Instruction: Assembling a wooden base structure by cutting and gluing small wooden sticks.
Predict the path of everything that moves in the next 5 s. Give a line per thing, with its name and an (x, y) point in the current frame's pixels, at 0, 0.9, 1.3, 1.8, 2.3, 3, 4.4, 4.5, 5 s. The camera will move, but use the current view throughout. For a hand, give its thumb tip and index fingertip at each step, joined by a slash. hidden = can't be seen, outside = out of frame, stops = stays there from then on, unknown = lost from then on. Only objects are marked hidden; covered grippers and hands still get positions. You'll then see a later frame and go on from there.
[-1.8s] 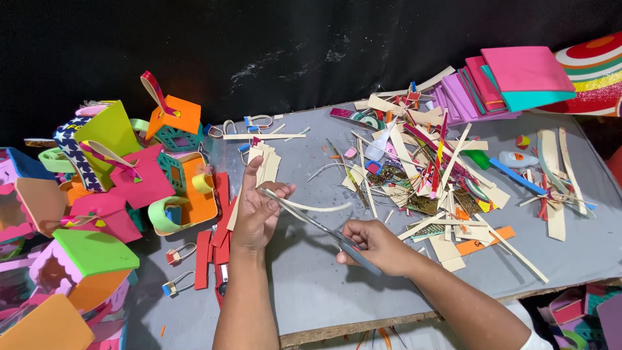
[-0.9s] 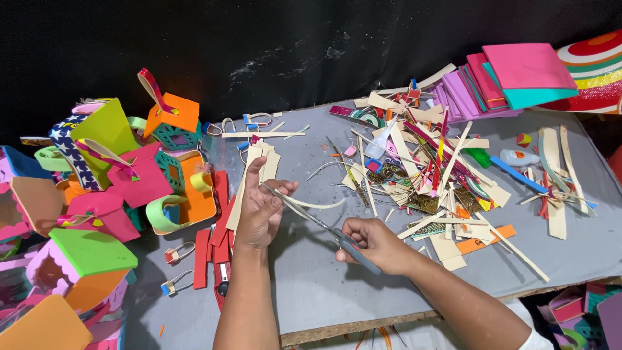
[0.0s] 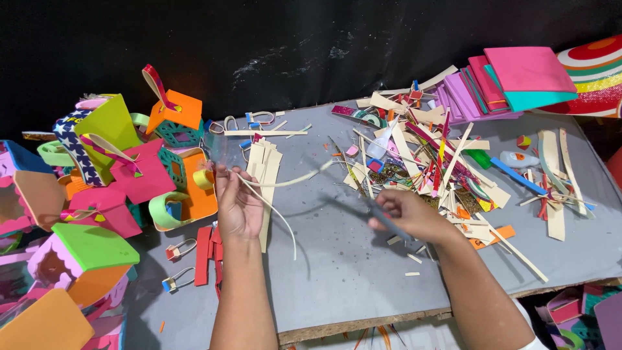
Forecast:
large scissors with grey and red handles: (374, 208) (414, 157) stops
thin cream strip: (287, 183) (301, 229) (301, 220) (310, 201) (322, 182) (351, 249) (336, 207) stops
thin cream strip: (278, 214) (327, 218) (337, 207) (365, 163) stops
left hand: (232, 175)/(223, 166) (304, 199)/(293, 183) (307, 205)/(300, 183) (308, 183)/(296, 168) (305, 183)/(291, 169) (332, 204)/(334, 192) (326, 205)/(327, 197) stops
right hand: (367, 225)/(374, 216) (398, 185)/(396, 182) (349, 220)/(353, 222) (334, 218)/(329, 229) (360, 184)/(355, 184) (339, 211)/(342, 207) (340, 214)/(336, 205) (340, 214)/(338, 207) (342, 208)/(338, 203)

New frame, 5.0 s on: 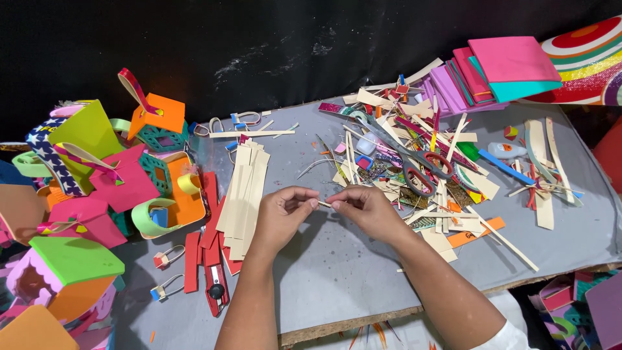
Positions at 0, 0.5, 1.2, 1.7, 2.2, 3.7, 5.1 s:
thin cream strip: (328, 205) (330, 202) (340, 205) (341, 203) (340, 202) (287, 145) (375, 198)
left hand: (317, 202)/(318, 193) (314, 198)/(318, 186) (320, 206)/(322, 198) (323, 209)/(323, 197) (318, 207)/(320, 200) (273, 182)/(278, 181) (333, 204)/(334, 195)
right hand: (332, 207)/(328, 202) (334, 207)/(332, 201) (333, 209)/(331, 201) (335, 206)/(334, 198) (338, 203)/(333, 191) (414, 153)/(416, 145) (338, 210)/(338, 195)

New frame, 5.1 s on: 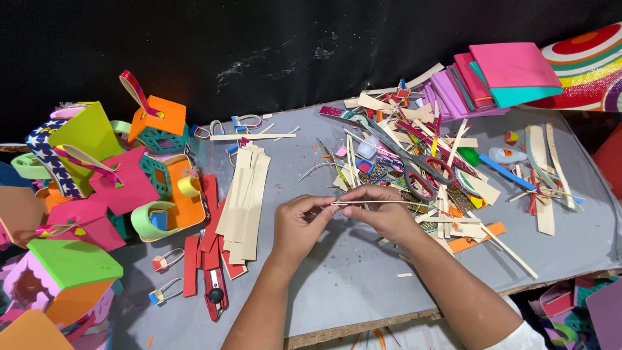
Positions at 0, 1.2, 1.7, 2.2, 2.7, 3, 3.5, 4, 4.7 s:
large scissors with grey and red handles: (404, 158) (404, 158) (404, 158) (404, 156) (402, 156) (424, 161) (369, 196) (343, 206) (400, 157)
thin cream strip: (377, 201) (375, 200) (376, 192) (309, 149) (304, 140) (303, 138) (272, 127) (320, 144) (385, 186)
left hand: (335, 207)/(336, 198) (333, 206)/(335, 200) (330, 207)/(330, 201) (285, 187)/(291, 189) (283, 185)/(288, 186) (283, 184)/(287, 184) (265, 179)/(268, 179) (287, 181)/(285, 181) (343, 207)/(342, 202)
right hand: (340, 213)/(340, 198) (344, 205)/(343, 199) (343, 208)/(341, 195) (421, 174)/(428, 169) (415, 178)/(428, 168) (437, 171)/(433, 161) (363, 218)/(369, 216) (343, 229)/(356, 229) (350, 200)/(360, 185)

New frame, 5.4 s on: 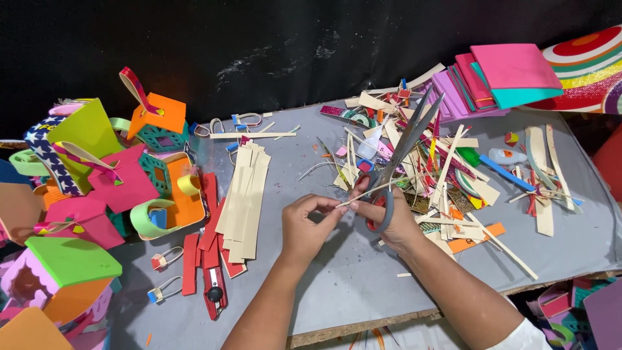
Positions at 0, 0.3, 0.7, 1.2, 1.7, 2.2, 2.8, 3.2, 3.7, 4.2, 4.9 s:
large scissors with grey and red handles: (398, 157) (425, 142) (395, 147) (388, 157) (394, 157) (401, 161) (377, 169) (348, 203) (339, 207) stops
thin cream strip: (374, 190) (341, 179) (318, 167) (374, 189) (377, 190) (384, 185) (319, 146) (305, 138) (329, 152) (327, 163) (332, 161)
left hand: (342, 209)/(340, 203) (321, 197)/(319, 195) (305, 192)/(301, 187) (342, 212)/(342, 205) (341, 210)/(342, 203) (343, 207)/(341, 202) (297, 187)/(295, 186) (288, 184)/(288, 184) (304, 190)/(302, 188) stops
right hand: (345, 204)/(355, 188) (392, 169)/(389, 170) (365, 188)/(371, 184) (345, 208)/(353, 189) (346, 207)/(355, 189) (346, 201)/(358, 186) (375, 190)/(374, 199) (351, 235)/(367, 225) (341, 233)/(355, 229) stops

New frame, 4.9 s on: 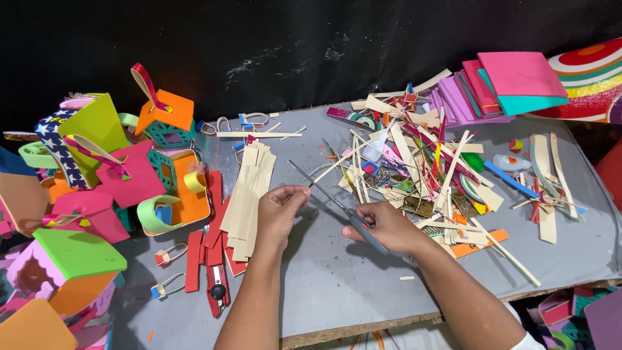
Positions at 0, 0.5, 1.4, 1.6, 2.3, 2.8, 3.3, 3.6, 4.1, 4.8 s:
large scissors with grey and red handles: (344, 209) (344, 208) (407, 161) stops
short cream stick piece: hidden (307, 191) (318, 214) (319, 214) (323, 204) (325, 209) (327, 206) (328, 210) (328, 202) (329, 203)
left hand: (308, 194)/(309, 190) (309, 191)/(309, 187) (308, 219)/(313, 214) (309, 216)/(313, 212) (317, 206)/(319, 203) (317, 203)/(320, 198) (325, 208)/(327, 199) (326, 216)/(325, 208) (326, 210)/(326, 200) (323, 204)/(324, 199)
right hand: (345, 232)/(362, 234) (343, 227)/(365, 235) (417, 193)/(443, 167) (421, 182)/(431, 168) (330, 209)/(328, 198) (330, 211)/(330, 208) (328, 211)/(327, 203) (327, 213)/(327, 203) (333, 206)/(333, 202) (334, 205)/(333, 200)

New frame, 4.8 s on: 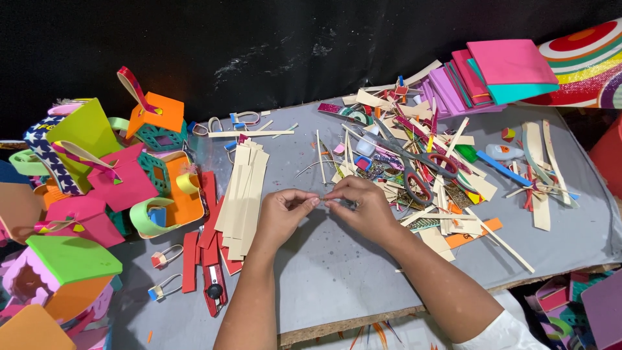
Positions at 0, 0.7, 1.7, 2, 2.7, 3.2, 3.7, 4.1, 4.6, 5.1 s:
short cream stick piece: (322, 199) (323, 200) (323, 208) (321, 209) (334, 210) (341, 191) (324, 201) stops
left hand: (317, 200)/(317, 196) (314, 201)/(317, 199) (277, 186)/(280, 180) (245, 179)/(244, 173) (303, 208)/(310, 196) (319, 223)/(329, 215) (274, 199)/(283, 190) (275, 196)/(282, 184) (250, 192)/(256, 178) (236, 189)/(241, 173)
right hand: (327, 202)/(325, 197) (325, 206)/(324, 195) (336, 207)/(337, 206) (332, 207)/(334, 203) (344, 207)/(346, 207) (354, 186)/(354, 185) (336, 201)/(336, 200) (348, 218)/(344, 228) (359, 211)/(360, 223) (351, 216)/(352, 229)

